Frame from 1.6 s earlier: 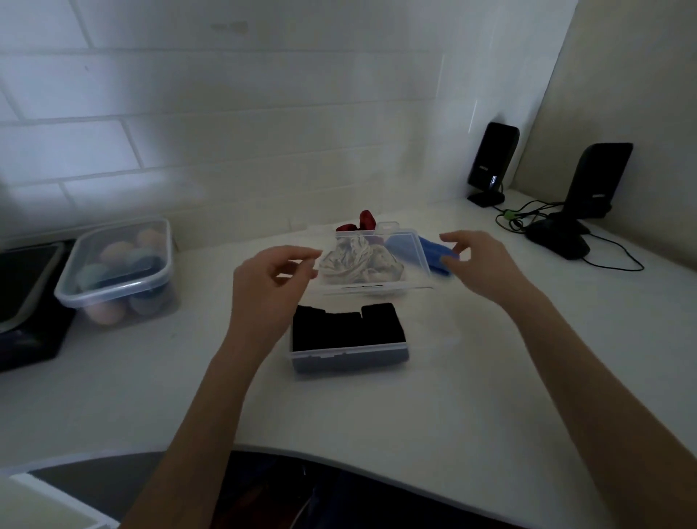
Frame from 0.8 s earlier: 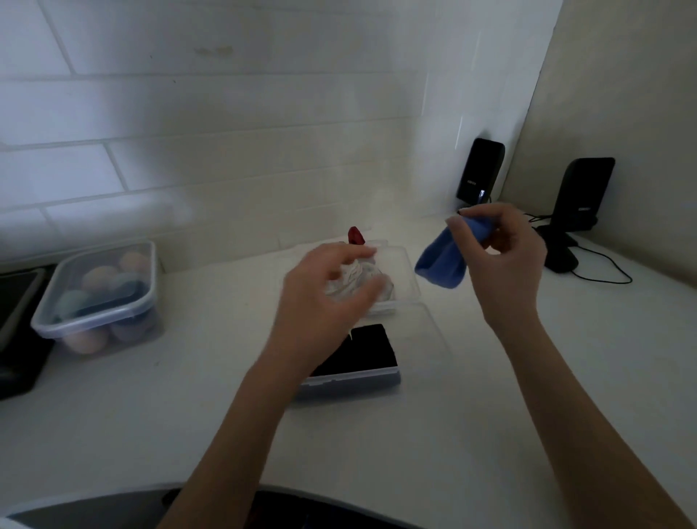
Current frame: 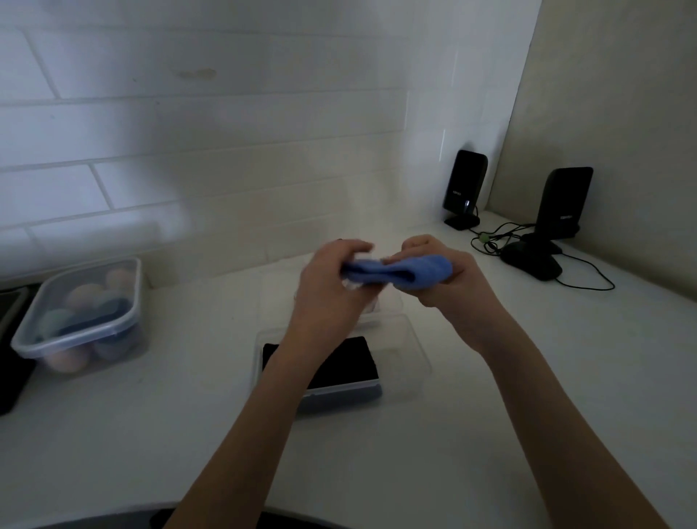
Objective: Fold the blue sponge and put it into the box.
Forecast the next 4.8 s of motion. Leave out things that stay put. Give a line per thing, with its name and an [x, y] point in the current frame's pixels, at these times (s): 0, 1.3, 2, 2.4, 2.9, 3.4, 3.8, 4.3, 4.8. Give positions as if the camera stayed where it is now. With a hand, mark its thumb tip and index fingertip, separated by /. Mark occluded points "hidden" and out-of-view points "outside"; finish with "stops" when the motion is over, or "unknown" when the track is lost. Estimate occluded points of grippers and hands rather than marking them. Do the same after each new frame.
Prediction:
blue fabric band (sponge): [399, 272] [365, 285] [372, 293] [389, 303] [391, 355] [393, 367] [392, 365] [392, 371] [388, 374]
left hand: [384, 275]/[374, 254] [364, 296]/[378, 267] [382, 282]/[392, 279] [380, 304]/[377, 289] [362, 361]/[370, 349] [350, 355]/[378, 353] [346, 360]/[384, 366] [345, 355]/[366, 349] [335, 354]/[366, 355]
right hand: [398, 286]/[383, 263] [364, 271]/[370, 270] [375, 265]/[353, 269] [382, 273]/[381, 285] [384, 334]/[390, 330] [375, 337]/[384, 328] [382, 357]/[372, 333] [380, 366]/[390, 353] [387, 352]/[398, 351]

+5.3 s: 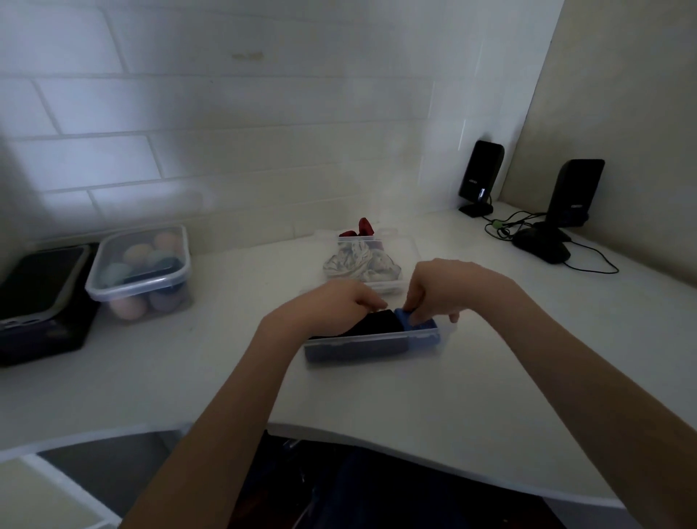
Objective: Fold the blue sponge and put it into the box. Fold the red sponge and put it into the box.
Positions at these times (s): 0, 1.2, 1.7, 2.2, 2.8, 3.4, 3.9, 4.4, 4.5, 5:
red scrunchie (sponge): [358, 231] [365, 236] [388, 199] [375, 254] [356, 228] [367, 251] [360, 266] [343, 302] [339, 308] [338, 320]
left hand: [366, 304]/[389, 305] [282, 278]/[292, 276] [276, 237]/[280, 226] [362, 246]/[367, 210] [337, 235]/[333, 198] [361, 263]/[356, 231] [356, 268]/[351, 239] [330, 304]/[342, 285] [332, 309]/[343, 297] [316, 314]/[338, 296]
right hand: [408, 319]/[407, 314] [380, 242]/[365, 235] [389, 182]/[385, 190] [384, 211]/[378, 230] [369, 206]/[365, 207] [368, 229]/[371, 199] [358, 245]/[357, 249] [345, 296]/[355, 285] [341, 300]/[349, 292] [350, 316]/[332, 309]

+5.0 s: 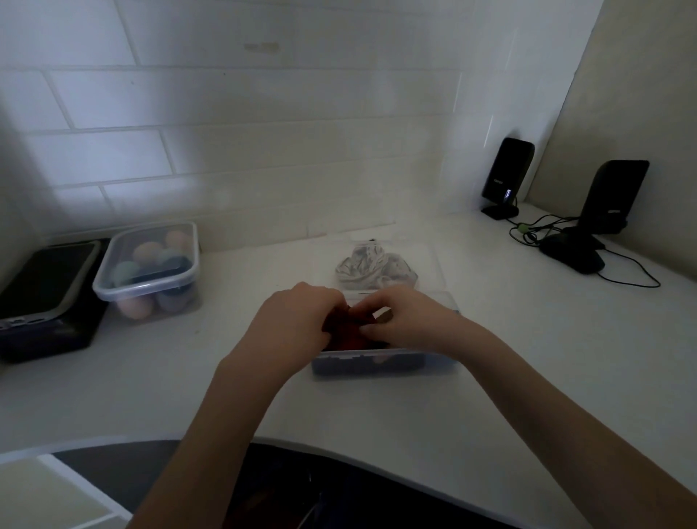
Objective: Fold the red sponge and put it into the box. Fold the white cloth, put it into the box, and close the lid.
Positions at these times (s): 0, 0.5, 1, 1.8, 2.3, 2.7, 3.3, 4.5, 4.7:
white striped cloth: [375, 268] [375, 268] [375, 268] [375, 268] [375, 268] [408, 265] [472, 229] [400, 254] [405, 258]
left hand: [326, 323]/[350, 303] [344, 330]/[335, 321] [353, 332]/[335, 326] [302, 294]/[332, 286] [281, 303]/[297, 296] [281, 304]/[295, 300] [328, 249]/[331, 235] [388, 243]/[336, 154] [412, 277]/[386, 194]
right hand: [361, 326]/[343, 317] [357, 335]/[358, 335] [349, 337]/[360, 336] [390, 268]/[379, 247] [431, 287]/[412, 253] [437, 285]/[433, 283] [470, 177]/[453, 196] [383, 267]/[388, 269] [394, 257]/[387, 249]

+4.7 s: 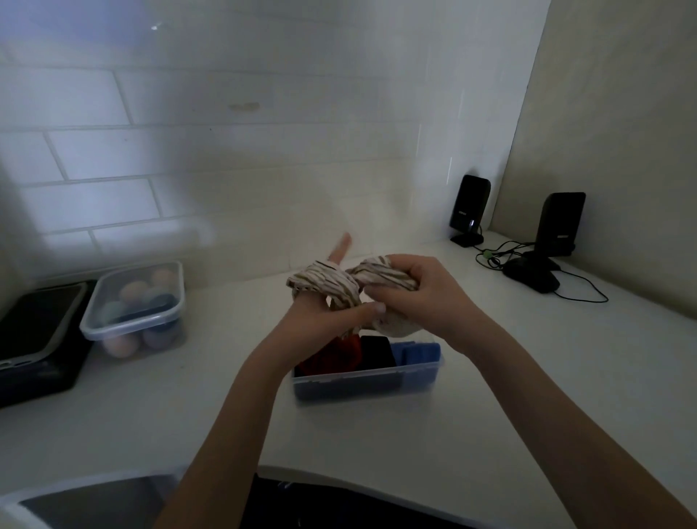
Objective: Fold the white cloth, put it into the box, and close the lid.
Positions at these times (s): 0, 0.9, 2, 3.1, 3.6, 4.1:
white striped cloth: [357, 286] [369, 301] [383, 327] [396, 349] [399, 351] [391, 354]
left hand: [381, 303]/[355, 231] [354, 298]/[360, 285] [362, 311]/[356, 295] [371, 345]/[399, 336] [379, 366]/[394, 338] [380, 357]/[392, 344]
right hand: [364, 286]/[357, 278] [384, 275]/[371, 273] [410, 312]/[408, 304] [414, 327]/[396, 323] [413, 351]/[403, 327] [398, 354]/[375, 335]

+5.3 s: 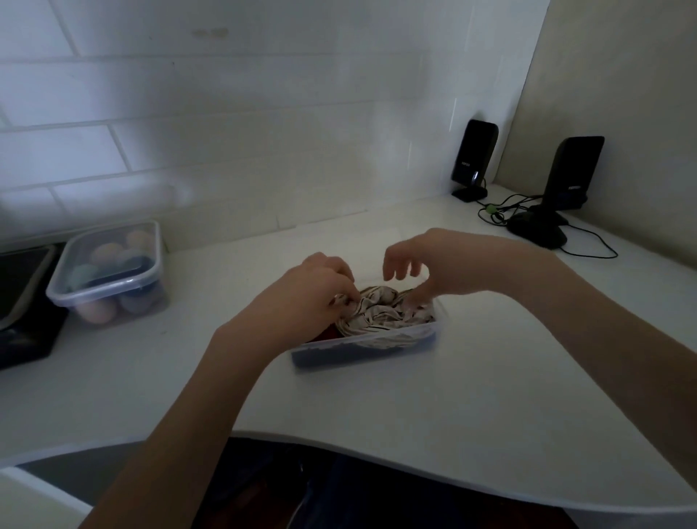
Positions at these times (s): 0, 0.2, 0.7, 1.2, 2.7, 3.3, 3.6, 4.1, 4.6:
white striped cloth: [384, 315] [378, 319] [377, 317] [374, 320] [366, 304] stops
clear plastic box with hinged lid: [366, 333] [366, 333] [366, 333] [366, 333] [354, 311] [349, 310] [348, 313] [347, 317] [343, 309]
left hand: [355, 304]/[362, 293] [350, 319]/[357, 304] [351, 326]/[355, 301] [340, 325]/[359, 300] [287, 254]/[295, 261] [271, 250]/[296, 275] [307, 313]/[304, 282] [317, 347]/[308, 289] [317, 320]/[299, 281]
right hand: [397, 309]/[381, 278] [383, 321]/[356, 296] [398, 325]/[363, 292] [407, 314]/[369, 291] [400, 255]/[400, 248] [394, 258]/[392, 268] [386, 287]/[380, 270] [396, 314]/[384, 260] [379, 314]/[377, 269]

